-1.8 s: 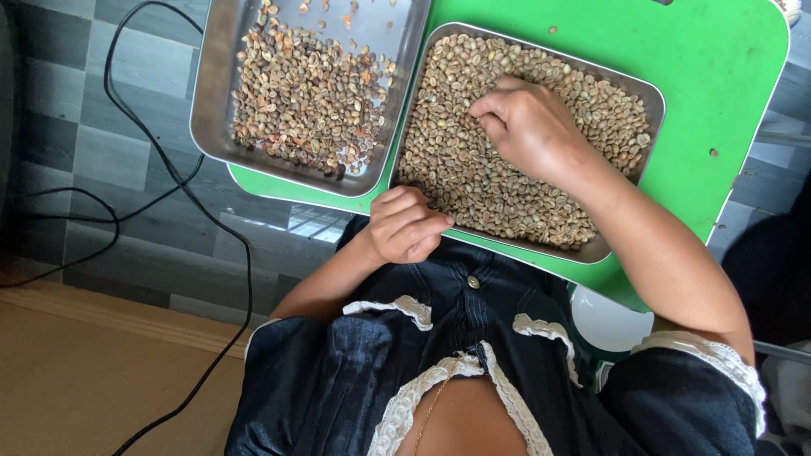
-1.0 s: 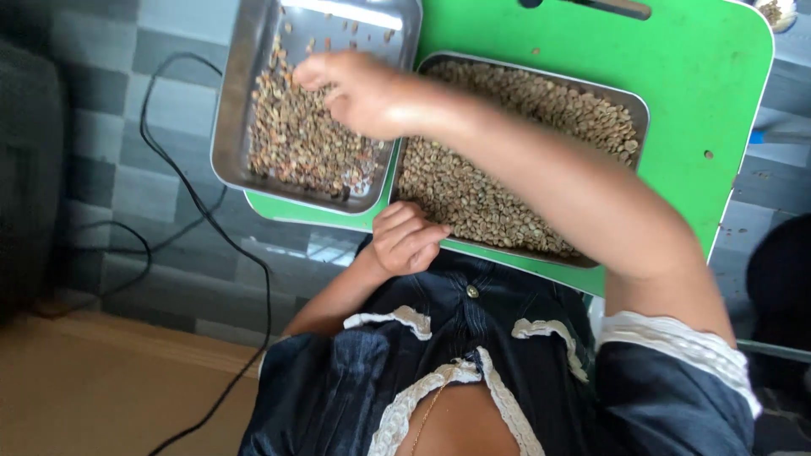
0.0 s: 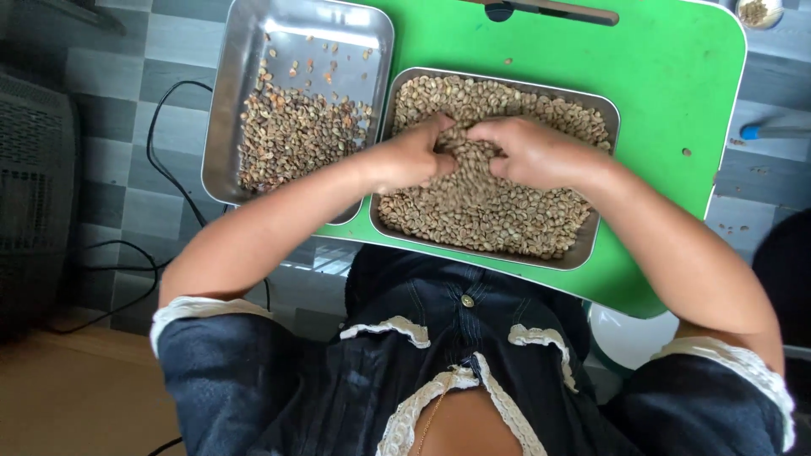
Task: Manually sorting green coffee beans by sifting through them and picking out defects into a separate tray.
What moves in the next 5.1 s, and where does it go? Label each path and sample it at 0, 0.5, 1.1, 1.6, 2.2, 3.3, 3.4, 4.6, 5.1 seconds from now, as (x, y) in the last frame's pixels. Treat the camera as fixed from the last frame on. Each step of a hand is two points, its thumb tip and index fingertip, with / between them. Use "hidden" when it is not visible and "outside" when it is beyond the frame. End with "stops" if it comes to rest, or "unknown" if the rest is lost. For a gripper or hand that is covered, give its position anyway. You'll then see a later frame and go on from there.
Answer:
left hand: (455, 163)/(449, 128) (475, 178)/(490, 174) (395, 125)/(410, 119) (395, 126)/(405, 128) (499, 149)/(520, 141) (346, 197)/(363, 200) (357, 204)/(377, 207) (409, 143)/(411, 143) (407, 127)/(407, 127)
right hand: (498, 167)/(466, 139) (586, 192)/(562, 172) (483, 223)/(449, 204) (567, 141)/(536, 117) (568, 166)/(529, 142) (476, 214)/(490, 213) (476, 214)/(493, 214) (550, 224)/(546, 204) (551, 223)/(547, 205)

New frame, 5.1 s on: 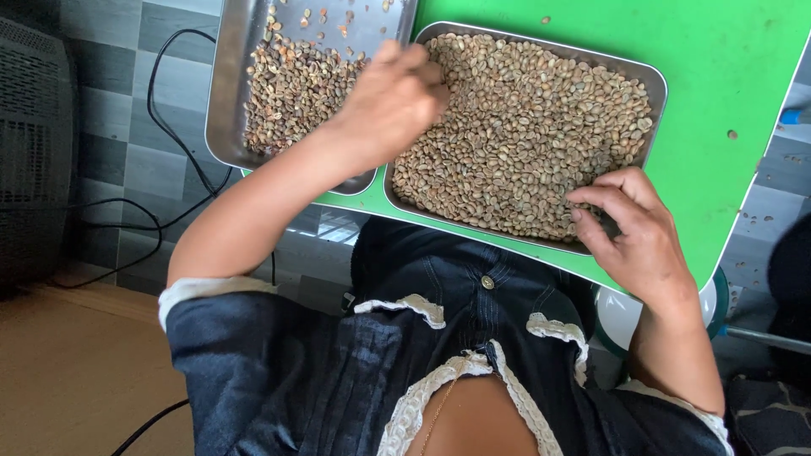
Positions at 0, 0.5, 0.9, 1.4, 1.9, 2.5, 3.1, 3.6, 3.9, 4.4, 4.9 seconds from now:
left hand: (427, 102)/(426, 102) (430, 98)/(435, 122) (430, 104)/(431, 130) (453, 116)/(465, 116) (347, 102)/(364, 88) (456, 130)/(480, 119) (437, 70)/(456, 59) (392, 111)/(416, 95) (427, 99)/(444, 77) (478, 131)/(511, 118) (414, 137)/(432, 129)
right hand: (576, 215)/(574, 196) (579, 212)/(576, 198) (576, 213)/(573, 201) (572, 211)/(568, 199) (565, 206)/(562, 192) (567, 201)/(554, 195) (567, 206)/(562, 193) (609, 149)/(592, 105) (529, 130)/(504, 92) (544, 146)/(517, 100) (616, 193)/(595, 161)

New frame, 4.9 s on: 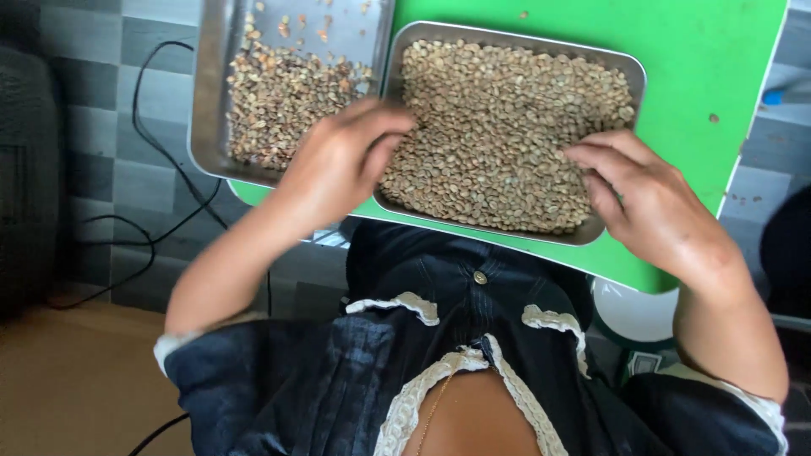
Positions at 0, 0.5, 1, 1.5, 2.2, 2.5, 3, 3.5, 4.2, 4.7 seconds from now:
heap of green coffee beans: (504, 136) (493, 140) (486, 141) (490, 141) (491, 143) (491, 143) (491, 143) (491, 143) (497, 145) (491, 146)
left hand: (391, 138)/(408, 129) (402, 220)/(416, 217) (399, 219)/(418, 220) (411, 220)/(416, 218) (407, 218)/(414, 214) (411, 216)/(418, 214) (413, 220)/(420, 216) (409, 218)/(418, 216) (412, 231)/(417, 219) (411, 230)/(414, 221)
right hand: (593, 184)/(571, 153) (483, 164)/(471, 152) (522, 115)/(506, 118) (498, 134)/(485, 130) (388, 71)/(354, 39) (466, 84)/(439, 86) (583, 168)/(524, 168) (587, 103)/(554, 91) (517, 83)/(481, 80) (509, 81)/(474, 71)

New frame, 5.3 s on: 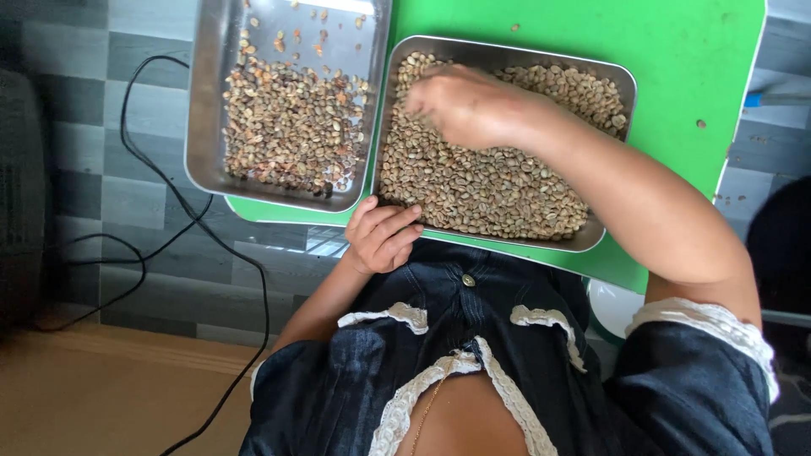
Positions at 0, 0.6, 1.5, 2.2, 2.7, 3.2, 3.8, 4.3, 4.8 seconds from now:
right hand: (460, 114)/(419, 117) (623, 153)/(606, 139) (597, 116)/(583, 82) (491, 125)/(475, 119) (531, 105)/(517, 97) (518, 78)/(498, 72) (545, 113)/(530, 108) (538, 124)/(530, 115) (577, 112)/(554, 98)

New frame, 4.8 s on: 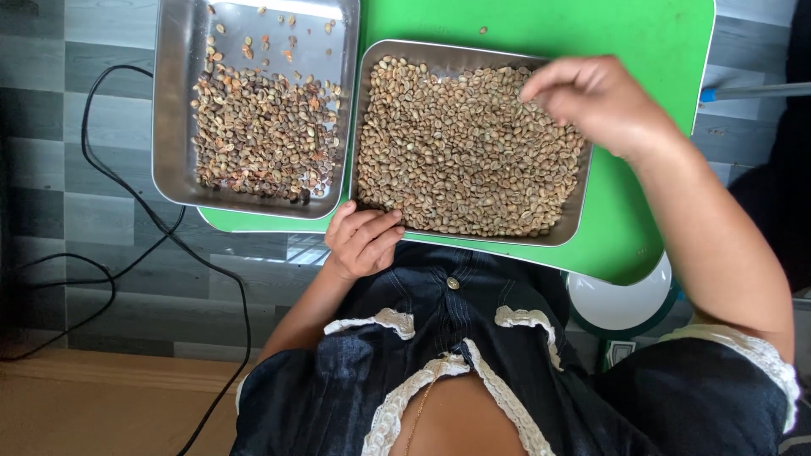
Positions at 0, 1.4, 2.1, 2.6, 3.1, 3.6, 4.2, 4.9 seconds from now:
left hand: (396, 227)/(402, 226) (389, 208)/(400, 208) (376, 64)/(401, 70) (369, 85)/(391, 84) (369, 90)/(390, 89) (326, 81)/(348, 66) (384, 99)/(393, 95) (437, 126)/(441, 72)
right hand: (547, 106)/(524, 94) (501, 133)/(489, 129) (514, 124)/(502, 122) (501, 133)/(479, 125) (484, 135)/(476, 125) (461, 90)/(444, 47) (570, 129)/(551, 95) (498, 145)/(464, 88)

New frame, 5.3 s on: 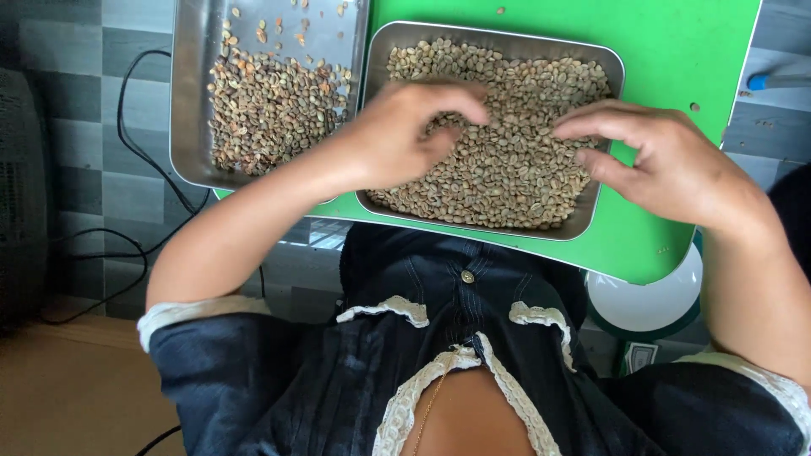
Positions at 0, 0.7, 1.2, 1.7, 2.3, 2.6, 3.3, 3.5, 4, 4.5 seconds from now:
left hand: (445, 132)/(482, 123) (401, 76)/(423, 76) (413, 88)/(438, 89) (407, 141)/(429, 135) (326, 165)/(326, 151) (355, 186)/(358, 175) (409, 64)/(414, 68) (396, 74)/(413, 70) (525, 78)/(528, 83) (382, 137)/(411, 123)
right hand: (589, 165)/(562, 132) (449, 156)/(400, 136) (611, 162)/(554, 145) (576, 102)/(545, 92) (545, 93)/(524, 88) (559, 122)/(538, 111) (570, 149)/(559, 136) (576, 147)/(571, 142) (589, 158)/(565, 152) (577, 168)/(564, 136)

